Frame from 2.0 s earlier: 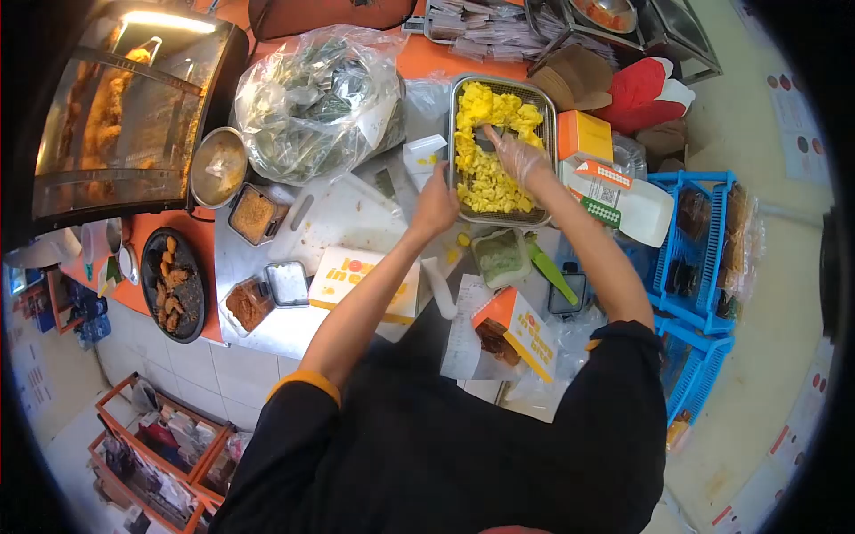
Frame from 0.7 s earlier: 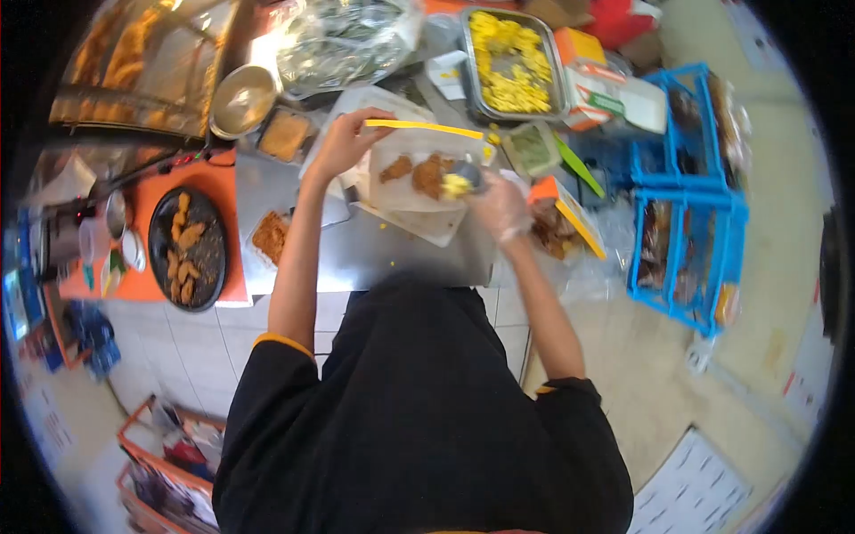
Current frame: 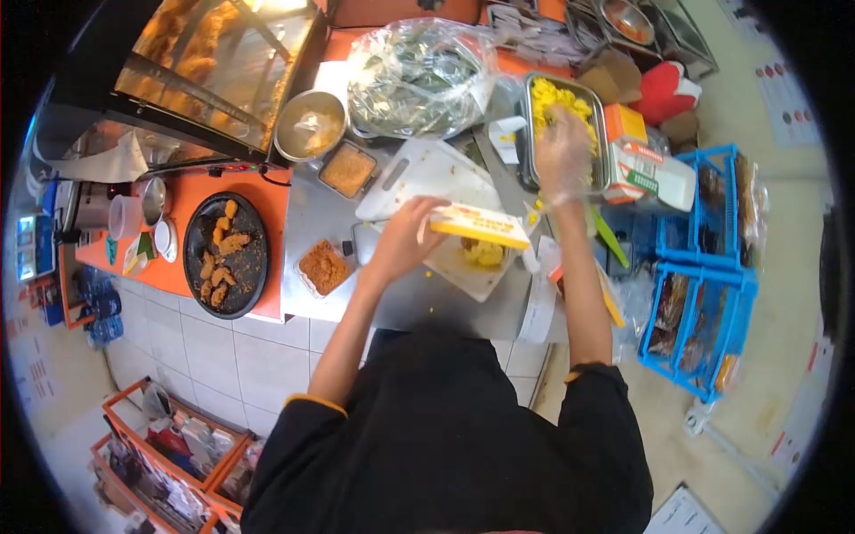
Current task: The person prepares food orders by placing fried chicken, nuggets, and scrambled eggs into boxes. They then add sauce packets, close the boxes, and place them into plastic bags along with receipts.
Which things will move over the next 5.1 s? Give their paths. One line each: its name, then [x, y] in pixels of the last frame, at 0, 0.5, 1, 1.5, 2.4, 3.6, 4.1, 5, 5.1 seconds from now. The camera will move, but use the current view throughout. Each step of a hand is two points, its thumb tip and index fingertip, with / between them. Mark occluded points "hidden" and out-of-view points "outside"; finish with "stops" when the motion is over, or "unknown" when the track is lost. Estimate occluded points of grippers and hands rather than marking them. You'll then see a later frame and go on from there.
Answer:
grey serving scoop: [512, 206] [536, 170] [560, 135] stops
white and yellow meal box: [477, 238] [468, 234] [477, 245] [493, 248] [488, 238] stops
orange sauce packet: hidden hidden hidden hidden hidden [671, 113] [656, 250] [652, 125] [647, 121]
orange sauce packet: hidden hidden hidden hidden [650, 31] [699, 110] [724, 253] [680, 136] [679, 135]
left hand: [445, 236]/[447, 205] [369, 305]/[364, 287] [447, 232]/[460, 215] [466, 277]/[477, 249] [526, 260]/[532, 250] [686, 127]/[678, 107] [675, 221]/[673, 216] [673, 116]/[662, 110] [654, 89]/[650, 97]
right hand: [548, 133]/[555, 105] [443, 58]/[442, 52] [481, 270]/[477, 260] [662, 282]/[665, 265] [648, 50]/[650, 49] [710, 104]/[701, 96] [730, 249]/[739, 247] [681, 122]/[680, 114] [677, 118]/[678, 111]

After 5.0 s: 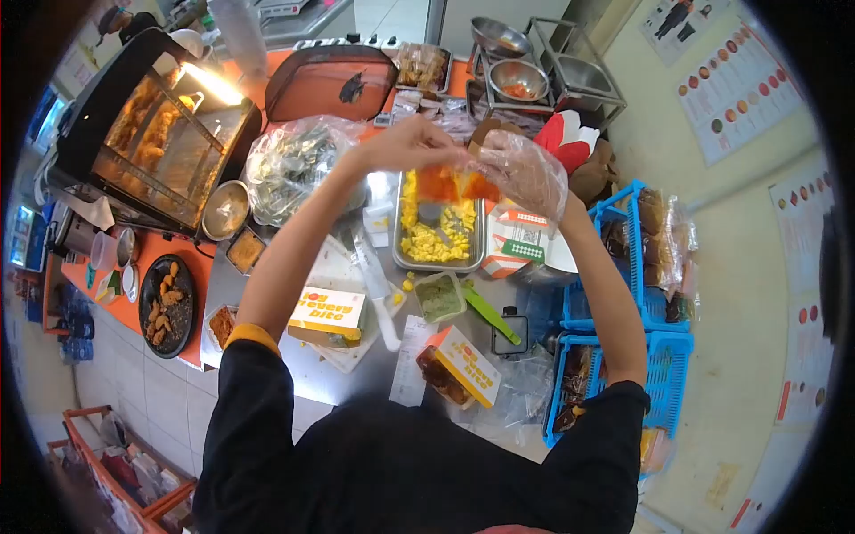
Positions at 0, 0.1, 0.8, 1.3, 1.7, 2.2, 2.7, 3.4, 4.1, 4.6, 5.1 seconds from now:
orange sauce packet: [438, 184] [437, 180] [434, 165] [443, 175] [443, 173] [455, 193] [418, 187] [418, 196] [415, 214] [400, 211] [404, 232]
orange sauce packet: [478, 186] [478, 185] [479, 183] [479, 182] [486, 173] [492, 177] [458, 190] [471, 205] [464, 210] [459, 214] [451, 227]
left hand: [458, 166]/[461, 164] [454, 144]/[468, 154] [460, 154]/[460, 153] [465, 155]/[470, 164] [462, 156]/[461, 161] [467, 176]/[472, 182] [448, 164]/[450, 163] [448, 170]/[450, 171] [445, 194]/[451, 194] [437, 180]/[436, 179] [432, 197]/[429, 209]
right hand: [480, 170]/[480, 161] [481, 167]/[480, 159] [468, 170]/[469, 155] [473, 166]/[477, 158] [481, 185]/[479, 174] [496, 203]/[493, 193] [463, 175]/[467, 167] [460, 201]/[460, 189] [476, 206]/[468, 177] [449, 190]/[452, 183] [444, 208]/[442, 203]

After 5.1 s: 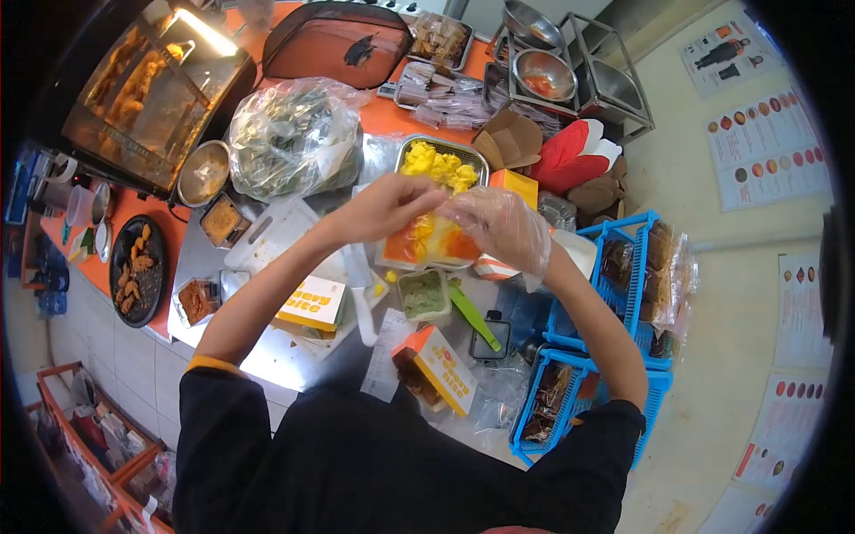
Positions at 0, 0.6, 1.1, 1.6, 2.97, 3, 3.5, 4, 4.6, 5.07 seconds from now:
orange sauce packet: [405, 246] [411, 254] [441, 137] [457, 83] [471, 88] stops
orange sauce packet: [460, 244] [458, 254] [540, 79] [541, 92] hidden hidden hidden hidden hidden hidden
orange sauce packet: hidden hidden hidden hidden [549, 84] [549, 84] [533, 83] [527, 94] [496, 164] [456, 239]
orange sauce packet: hidden hidden hidden hidden hidden hidden [561, 103] [559, 116] [522, 173] [497, 250]
left hand: [441, 202]/[434, 213] [436, 221]/[436, 227] [445, 136]/[443, 135] [443, 103]/[443, 92] [571, 76]/[573, 77] [571, 76]/[574, 76] [551, 67]/[555, 64] [548, 81]/[549, 79] [516, 144]/[519, 137] [486, 221]/[485, 212]
right hand: [454, 218]/[451, 212] [448, 235]/[455, 232] [545, 83]/[546, 79] [540, 89]/[545, 77] [596, 94]/[596, 86] [592, 89]/[593, 80] [557, 75]/[557, 74] [546, 100]/[548, 95] [531, 181]/[528, 150] [503, 230]/[496, 213]

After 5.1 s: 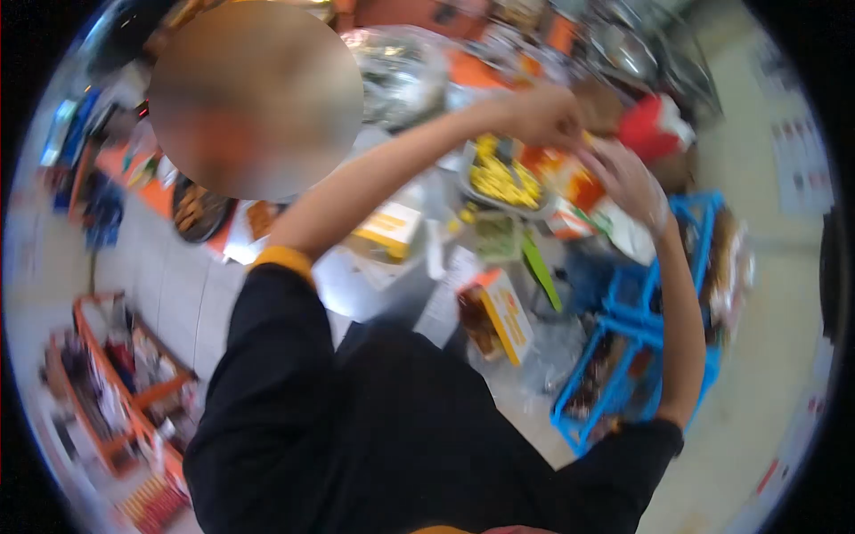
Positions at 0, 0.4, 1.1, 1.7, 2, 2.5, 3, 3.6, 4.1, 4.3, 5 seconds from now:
orange sauce packet: [544, 163] [371, 272] [160, 301] [139, 208] [152, 172] [321, 128] [577, 38] hidden hidden hidden hidden
orange sauce packet: [580, 182] [421, 258] [161, 293] [159, 214] [178, 185] [380, 164] [628, 174] [576, 256] [357, 228] hidden hidden
left hand: [573, 149]/[572, 143] [362, 230]/[372, 228] [155, 289]/[160, 283] [132, 194]/[140, 192] [151, 159]/[155, 164] [308, 92]/[309, 112] [573, 15]/[565, 28] [377, 178]/[416, 141] [351, 183]/[360, 164] [355, 184]/[363, 164] [274, 306]/[279, 294]
right hand: [587, 162]/[580, 148] [400, 233]/[398, 226] [157, 294]/[161, 292] [160, 202]/[162, 199] [183, 181]/[183, 177] [399, 163]/[402, 168] [656, 182]/[647, 186] [604, 238]/[589, 223] [368, 227]/[363, 213] [389, 225]/[384, 211] [367, 346]/[372, 338]

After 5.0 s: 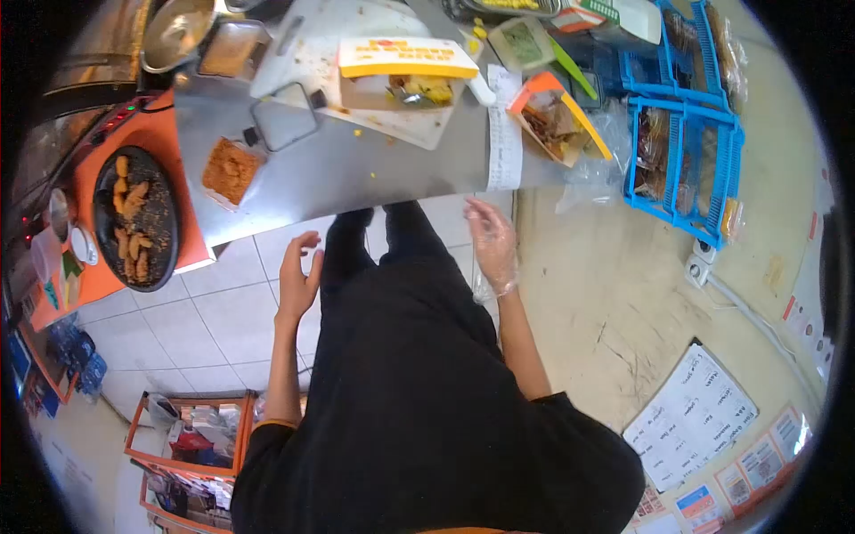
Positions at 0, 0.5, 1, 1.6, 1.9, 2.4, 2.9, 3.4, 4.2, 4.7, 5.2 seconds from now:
long paper receipt: [504, 131] [504, 131] [497, 162] [506, 137] stops
white, green and orange snack box: [617, 13] [617, 13] [617, 13] [617, 13] [623, 10] [607, 2] [231, 100] [145, 362] [115, 320] [102, 271] [130, 251]
fried chicken wings: [134, 254] [134, 254] [134, 254] [134, 254] [134, 254] [134, 254] [134, 254] [143, 260] [122, 318] [117, 288] [145, 241]
fried chicken wings: hidden hidden hidden hidden hidden [123, 251] [123, 251] [123, 251] [122, 260] [104, 294] [145, 237]
left hand: [320, 253]/[315, 235] [390, 290]/[373, 279] [420, 298]/[403, 291] [398, 306]/[376, 300] [358, 305]/[357, 302] [393, 230]/[390, 216] [207, 314]/[172, 274] [147, 372]/[149, 366] [120, 343]/[122, 326] [106, 296]/[111, 275] [153, 269]/[143, 267]
right hand: [473, 214]/[470, 203] [501, 202]/[500, 192] [515, 205]/[503, 203] [512, 203]/[514, 179] [628, 34]/[639, 19] [640, 41]/[635, 30] [220, 260]/[191, 250] [142, 269]/[129, 262] [123, 273]/[114, 269] [110, 305]/[95, 293] [120, 260]/[109, 244]

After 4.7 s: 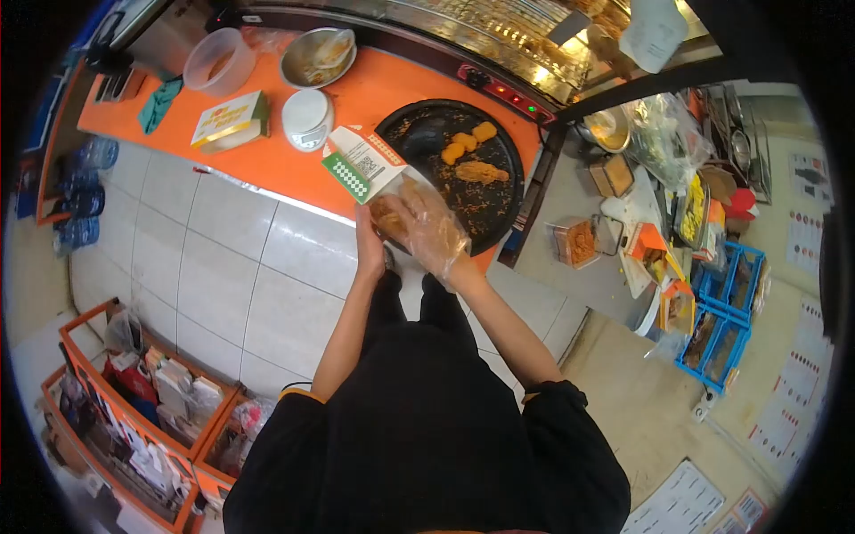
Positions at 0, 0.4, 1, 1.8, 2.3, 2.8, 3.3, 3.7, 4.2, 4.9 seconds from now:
white, green and orange snack box: [378, 180] [403, 194] [421, 195] [421, 195] [421, 195] [421, 195] [421, 195] [409, 195] [479, 191] [604, 500]
white, green and orange snack box: hidden [742, 258] [722, 250] [754, 222] [607, 295] [359, 281] [403, 218] [356, 248] [385, 228] [630, 463]
fried chicken wings: [389, 216] [424, 203] [430, 205] [430, 205] [430, 205] [430, 205] [431, 204] [431, 204] [490, 221] [591, 498]
fried chicken wings: [405, 211] [425, 201] [431, 202] [431, 202] [431, 202] [431, 202] [433, 201] [433, 201] [494, 219] [589, 499]
golden chicken nuggets: [468, 142] [468, 142] [468, 142] [468, 142] [468, 142] [462, 141] [435, 237] [365, 257] [377, 241] [619, 435]
left hand: [361, 206]/[373, 194] [396, 231]/[380, 218] [474, 316]/[463, 308] [676, 291]/[670, 281] [561, 293]/[546, 279] [351, 289]/[346, 279] [391, 230]/[389, 218] [343, 265]/[341, 253] [349, 227]/[351, 207] [634, 440]/[640, 431]
right hand: [397, 228]/[395, 197] [531, 228]/[539, 207] [708, 263]/[716, 253] [737, 254]/[743, 253] [617, 227]/[606, 202] [455, 151]/[459, 132] [431, 246]/[421, 227] [463, 188]/[462, 186] [537, 225]/[527, 217] [579, 518]/[578, 511]

